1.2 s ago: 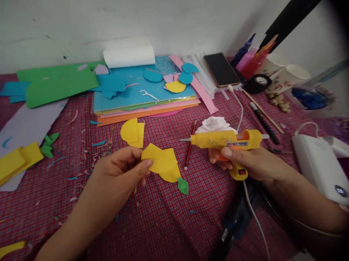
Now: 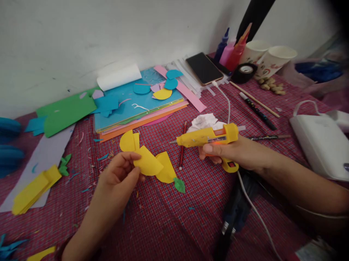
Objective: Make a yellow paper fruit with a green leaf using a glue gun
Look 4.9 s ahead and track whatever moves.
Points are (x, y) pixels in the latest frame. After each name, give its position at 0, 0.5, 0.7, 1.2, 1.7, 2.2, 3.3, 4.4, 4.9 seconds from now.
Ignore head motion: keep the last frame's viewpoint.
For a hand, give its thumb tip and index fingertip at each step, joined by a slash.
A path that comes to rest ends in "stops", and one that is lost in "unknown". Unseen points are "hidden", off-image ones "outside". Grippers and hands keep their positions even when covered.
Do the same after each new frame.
yellow hot glue gun: (210, 138) (211, 138) (211, 137) (212, 138) (211, 138) (209, 141) (189, 151) (207, 133) (202, 135)
yellow paper half-circle: (148, 162) (161, 168) (161, 168) (163, 169) (164, 169) (165, 169) (167, 174) (164, 169) (164, 169)
left hand: (143, 166)/(140, 158) (157, 174)/(155, 165) (155, 170)/(157, 165) (156, 170)/(160, 166) (157, 170)/(162, 167) (157, 170)/(162, 167) (159, 169)/(163, 167) (114, 159)/(129, 169) (135, 152)/(126, 137)
right hand: (201, 148)/(204, 156) (202, 149)/(204, 156) (201, 149)/(202, 157) (203, 149)/(203, 156) (202, 149)/(203, 156) (199, 153)/(203, 159) (183, 164)/(171, 168) (198, 139)/(195, 154) (194, 145)/(189, 160)

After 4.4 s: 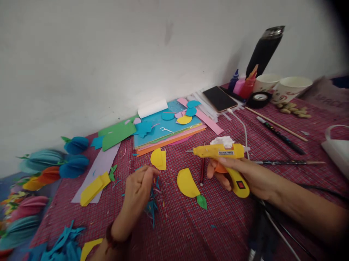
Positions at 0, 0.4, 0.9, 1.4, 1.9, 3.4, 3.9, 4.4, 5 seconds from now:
yellow hot glue gun: (224, 154) (220, 156) (222, 166) (221, 172) (220, 173) (229, 182) (228, 179) (221, 174) (213, 174)
yellow paper half-circle: (156, 158) (157, 157) (157, 152) (169, 158) hidden (174, 179) stops
left hand: (151, 169)/(160, 179) (162, 166)/(156, 153) (152, 157)/(154, 156) (170, 172)/(175, 169) (175, 177)/(179, 177) (170, 179)/(182, 178) stops
right hand: (216, 158)/(214, 171) (213, 163)/(210, 176) (212, 177)/(210, 178) (211, 183)/(215, 183) (210, 183)/(218, 184) (222, 198)/(230, 198) (221, 194)/(224, 197) (213, 186)/(214, 188) (204, 185)/(213, 186)

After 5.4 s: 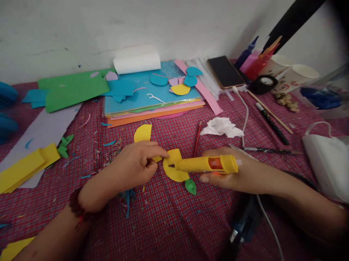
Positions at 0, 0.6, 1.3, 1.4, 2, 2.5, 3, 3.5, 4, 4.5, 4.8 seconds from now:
yellow hot glue gun: (209, 165) (224, 168) (237, 137) (238, 136) (243, 146) (246, 146) (245, 133) (243, 136) (241, 136) (240, 137) (239, 138)
yellow paper half-circle: (157, 159) (157, 159) (182, 158) (189, 161) (176, 180) (188, 188) (165, 162) (172, 167) (176, 166) (173, 165) (172, 164)
left hand: (152, 160)/(169, 160) (151, 160)/(168, 158) (163, 169)/(178, 175) (170, 172)/(186, 174) (161, 179)/(179, 190) (161, 192)/(181, 189) (148, 170)/(166, 166) (156, 176)/(165, 172) (159, 179)/(170, 173) unknown
right hand: (199, 178)/(212, 176) (215, 184)/(224, 185) (226, 148)/(225, 157) (226, 147)/(225, 155) (246, 150)/(215, 160) (248, 152)/(221, 165) (239, 133)/(220, 149) (242, 140)/(218, 155) (242, 142)/(219, 155) (241, 145)/(216, 158) (240, 146)/(215, 159)

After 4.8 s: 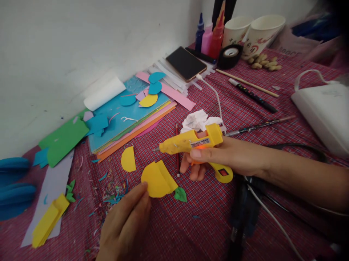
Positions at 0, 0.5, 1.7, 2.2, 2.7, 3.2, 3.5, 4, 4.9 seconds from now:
yellow hot glue gun: (195, 141) (195, 142) (195, 143) (194, 143) (190, 152) (189, 153) (189, 153) (191, 153) (189, 159)
yellow paper fruit with green leaf: (168, 179) (168, 179) (168, 179) (168, 179) (168, 179) (168, 179) (168, 179) (165, 176) (158, 183)
yellow paper half-circle: (156, 181) (161, 180) (162, 178) (163, 179) (162, 178) (162, 178) (162, 178) (164, 175) (157, 183)
left hand: (142, 208)/(147, 194) (146, 194)/(152, 194) (149, 197)/(157, 195) (152, 196)/(158, 192) (153, 194)/(160, 191) (154, 193)/(160, 192) (154, 192)/(159, 192) (156, 200)/(173, 186) (128, 169)/(129, 160)
right hand: (187, 155)/(184, 167) (185, 157)/(184, 168) (183, 157)/(183, 167) (184, 158)/(183, 168) (179, 166)/(192, 183) (177, 170)/(191, 181) (176, 171)/(190, 180) (178, 170)/(191, 181) (181, 177)/(175, 173)

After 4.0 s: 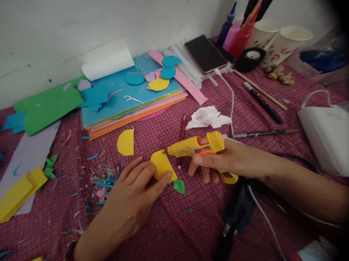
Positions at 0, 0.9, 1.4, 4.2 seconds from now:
yellow paper fruit with green leaf: (163, 165) (159, 172) stops
yellow paper half-circle: (162, 165) (158, 171) (158, 171) hidden
yellow paper half-circle: (126, 143) (126, 143) (125, 143) (109, 164)
left hand: (150, 188)/(169, 177) (122, 152)/(124, 143) (131, 154)/(128, 144) (100, 170)/(105, 165)
right hand: (186, 161)/(192, 174) (188, 168)/(177, 164) (186, 170)/(173, 162) unknown

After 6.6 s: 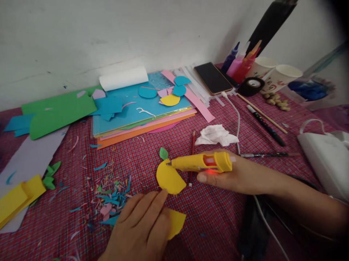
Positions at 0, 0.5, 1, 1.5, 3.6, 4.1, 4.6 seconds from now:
yellow hot glue gun: (204, 162) (204, 162) (213, 167) (223, 173) (225, 162) (237, 171) (220, 155)
yellow paper half-circle: (174, 223) (174, 222) (173, 222) (172, 223) (177, 230) (145, 196) (144, 183)
left hand: (160, 217)/(170, 213) (160, 211)/(170, 208) (159, 210)/(169, 207) (162, 210)/(170, 206) (150, 214)/(168, 194) (119, 231)/(134, 207) (130, 192)/(136, 187)
right hand: (195, 180)/(178, 171) (194, 179)/(181, 173) (205, 186)/(204, 187) (216, 192)/(217, 195) (234, 168)/(209, 194) (241, 184)/(206, 196) (215, 163)/(187, 161)

